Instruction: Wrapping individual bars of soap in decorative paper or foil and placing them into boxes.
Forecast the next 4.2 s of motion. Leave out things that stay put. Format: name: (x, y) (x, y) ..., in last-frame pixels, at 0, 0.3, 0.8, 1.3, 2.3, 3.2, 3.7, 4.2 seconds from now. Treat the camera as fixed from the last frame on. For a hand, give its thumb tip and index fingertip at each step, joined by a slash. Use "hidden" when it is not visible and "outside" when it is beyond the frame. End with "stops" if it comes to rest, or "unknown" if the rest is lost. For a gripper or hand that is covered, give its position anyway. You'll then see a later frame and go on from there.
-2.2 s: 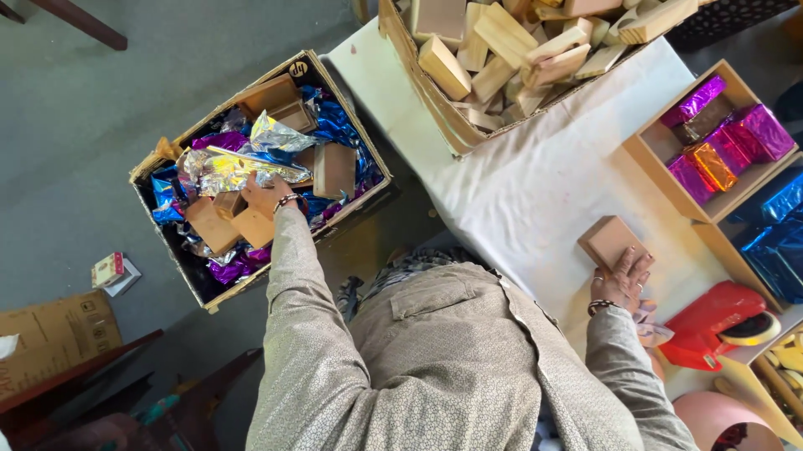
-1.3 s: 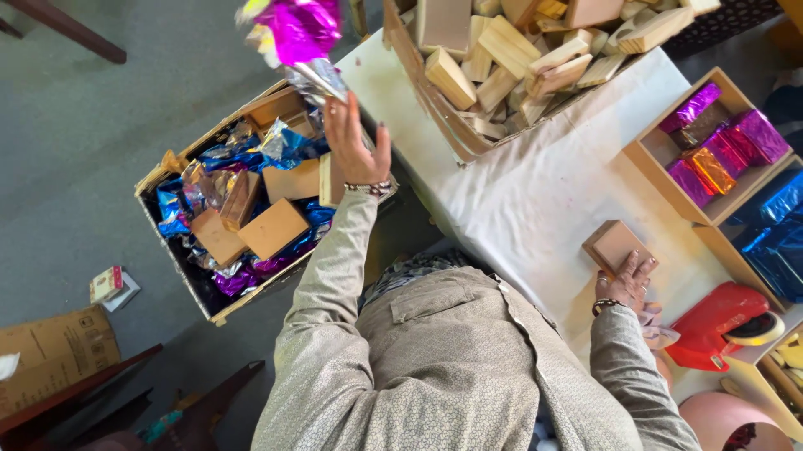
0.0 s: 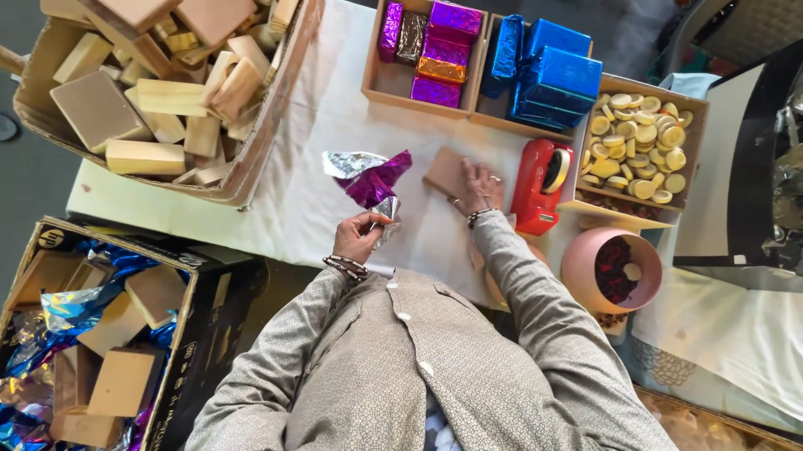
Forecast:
brown rectangular block: (453, 174) (469, 169) (450, 172) stops
crumpled silver and magenta foil sheet: (384, 213) (393, 221) (387, 220) (391, 218) (389, 173) (383, 174) (367, 183) (344, 176)
magenta foil sheet with silver back: (369, 174) (417, 180) (407, 171) (426, 172) (431, 189) (426, 189) (418, 189) (418, 204)
left hand: (381, 227)/(390, 221) (377, 222)/(384, 215) (373, 212)/(376, 197) (369, 193)/(365, 183) (370, 204)/(372, 206) (371, 202)/(365, 206) (361, 176)/(358, 170) (332, 165)/(329, 166)
right hand: (449, 203)/(465, 159) (450, 194)/(468, 164) (456, 193)/(414, 193) (423, 206)/(424, 193) (431, 201)/(433, 195) (424, 204)/(425, 193) (420, 204)/(418, 201) (437, 211)/(438, 206)

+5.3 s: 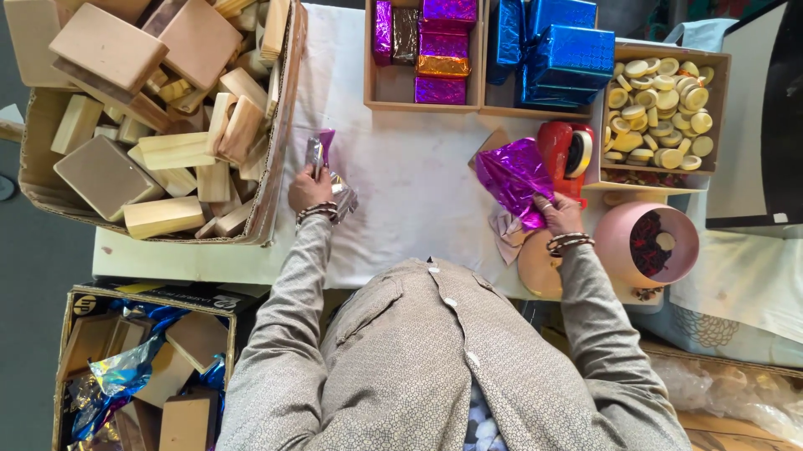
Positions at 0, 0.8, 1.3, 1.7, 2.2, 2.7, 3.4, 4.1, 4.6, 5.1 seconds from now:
brown rectangular block: (491, 149) (491, 149) (500, 154) (495, 156) (365, 153) (369, 160) (370, 162) (365, 167) (359, 166) (345, 160)
crumpled silver and magenta foil sheet: (326, 173) (327, 174) (341, 176) (331, 179) (315, 185) (317, 187) (325, 180) (331, 186) (312, 161) (311, 180)
magenta foil sheet with silver back: (516, 179) (460, 202) (483, 193) (489, 196) (376, 200) (411, 201) (453, 234) (458, 242) (462, 243) (458, 237)
left hand: (326, 170)/(321, 168) (355, 189)/(339, 168) (361, 210)/(353, 185) (360, 214)/(353, 188) (359, 217)/(353, 194) (327, 183)/(319, 171) (365, 159)/(325, 145) (336, 142)/(330, 147) (311, 130)/(302, 124) (383, 178)/(391, 160)
right hand: (535, 196)/(531, 192) (485, 214)/(484, 213) (490, 177)/(532, 141) (498, 188)/(526, 142) (381, 181)/(388, 136) (421, 185)/(426, 175) (470, 219)/(470, 216) (473, 229)/(474, 225) (480, 231)/(479, 227) (476, 225)/(476, 222)

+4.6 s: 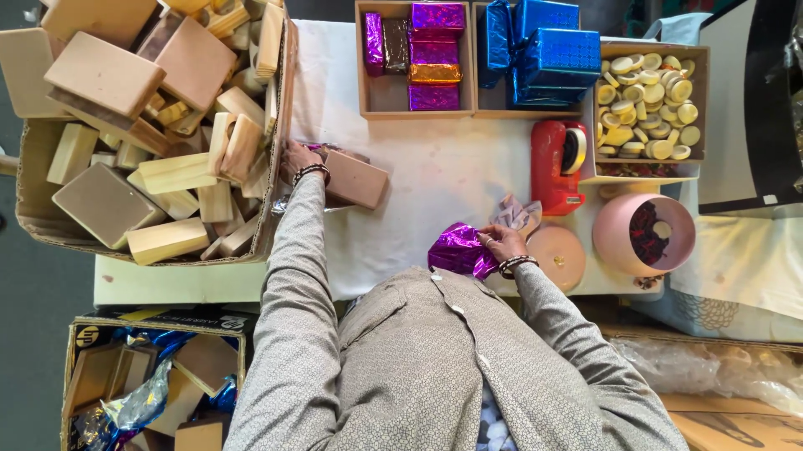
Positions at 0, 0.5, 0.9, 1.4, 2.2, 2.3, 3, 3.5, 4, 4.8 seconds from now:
brown rectangular block: (354, 179) (341, 175) (317, 173) stops
crumpled silver and magenta foil sheet: (307, 179) (308, 203) stops
magenta foil sheet with silver back: (463, 251) (458, 245) (447, 218) (430, 210) (429, 195) (431, 199) (445, 208) (438, 205) (445, 196) (445, 199)
left hand: (303, 146)/(295, 140) (379, 191)/(386, 172) (382, 175)/(373, 155) (421, 186)/(425, 186) (414, 188)/(421, 161) (421, 194)/(438, 169) (436, 212)/(433, 202) (431, 199)/(430, 191) (398, 164)/(398, 165) (428, 205)/(442, 183)
right hand: (479, 237)/(479, 233) (476, 231)/(476, 228) (471, 204)/(467, 203) (488, 179)/(462, 185) (460, 211)/(453, 202) (459, 212)/(452, 204) (465, 214)/(459, 206) (461, 218)/(461, 211) (496, 179)/(492, 180) (489, 187)/(487, 182)

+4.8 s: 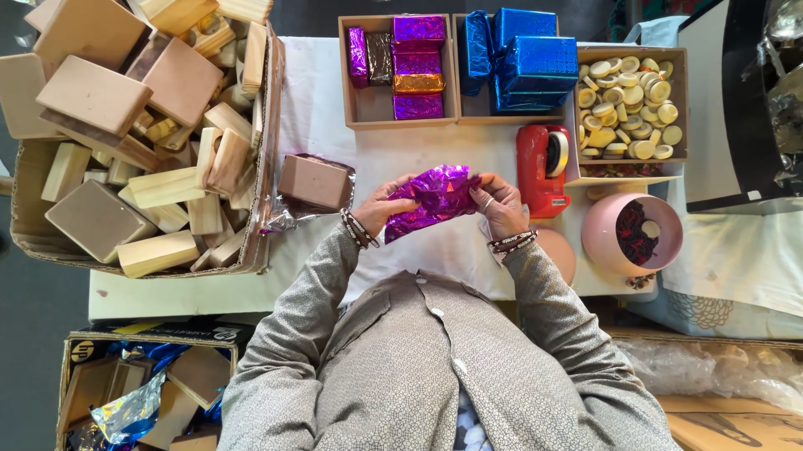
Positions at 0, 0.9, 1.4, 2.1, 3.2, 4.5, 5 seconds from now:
magenta foil sheet with silver back: (432, 200) (401, 145) (382, 184) (387, 183) (401, 194) stops
left hand: (415, 207)/(428, 185) (406, 200)/(406, 197) (393, 234)/(402, 226) (391, 241)/(400, 234) (371, 252)/(376, 247) (383, 233)/(371, 227) (365, 231)/(360, 234)
right hand: (475, 187)/(472, 183) (473, 181)/(477, 172) (450, 212)/(441, 203) (429, 214)/(424, 207) (417, 249)/(411, 211) stops

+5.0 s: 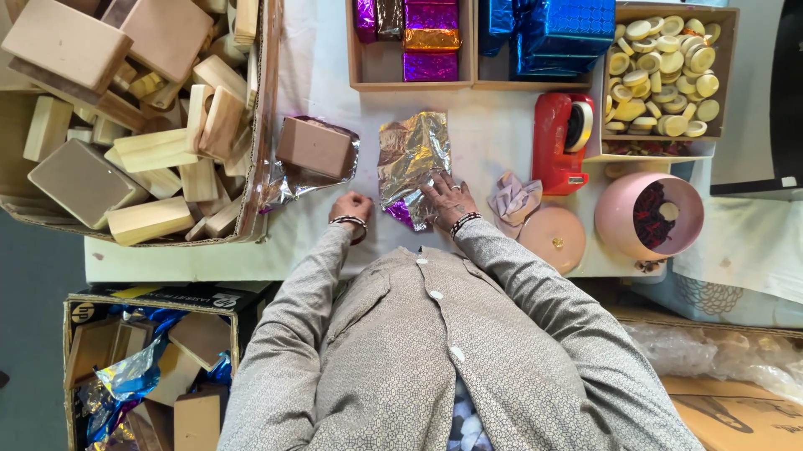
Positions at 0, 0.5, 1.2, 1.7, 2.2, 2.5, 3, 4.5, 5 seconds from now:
magenta foil sheet with silver back: (414, 168) (422, 172) (423, 175) (418, 188) (422, 192) (420, 161) (424, 166) (412, 164) (413, 161)
pale wooden bar: (216, 121) (216, 121) (216, 121) (221, 112) (396, 152) (430, 181) (419, 178) (420, 195) (415, 180)
left hand: (370, 202)/(365, 204) (420, 214)/(422, 202) (377, 194)/(376, 190) (238, 133)/(185, 93) (393, 182)/(381, 137) (431, 193)/(428, 166) (421, 195)/(409, 170) (413, 188)/(410, 167) (419, 174)/(402, 168)
right hand: (426, 222)/(422, 185) (425, 223)/(422, 183) (426, 225)/(420, 184) (429, 215)/(420, 185) (426, 223)/(422, 185) (435, 219)/(435, 197) (432, 180)/(430, 170) (429, 196)/(434, 180) (424, 199)/(437, 171)

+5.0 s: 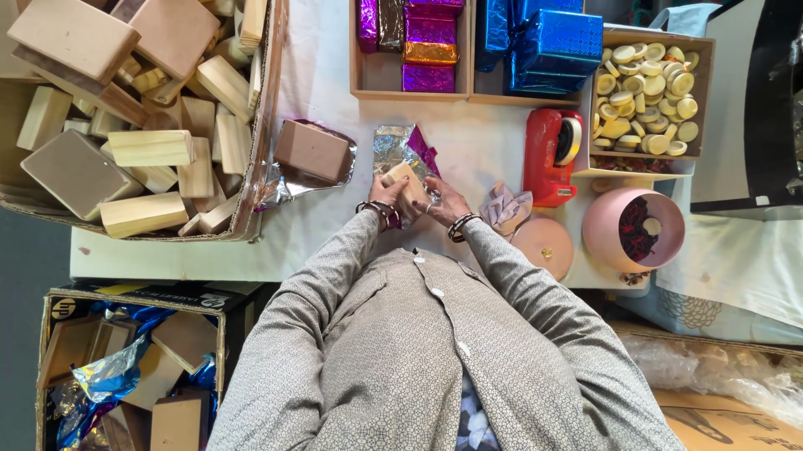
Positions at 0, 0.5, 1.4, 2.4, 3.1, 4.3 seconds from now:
left hand: (410, 180)/(394, 174) (413, 207)/(389, 188) (405, 237)/(414, 218) (395, 221)/(397, 216) (379, 237)/(381, 236) (405, 208)/(401, 172)
right hand: (415, 204)/(428, 177) (431, 213)/(440, 182) (430, 208)/(420, 175) (423, 209)/(413, 184) (430, 207)/(412, 184) (432, 210)/(430, 169)

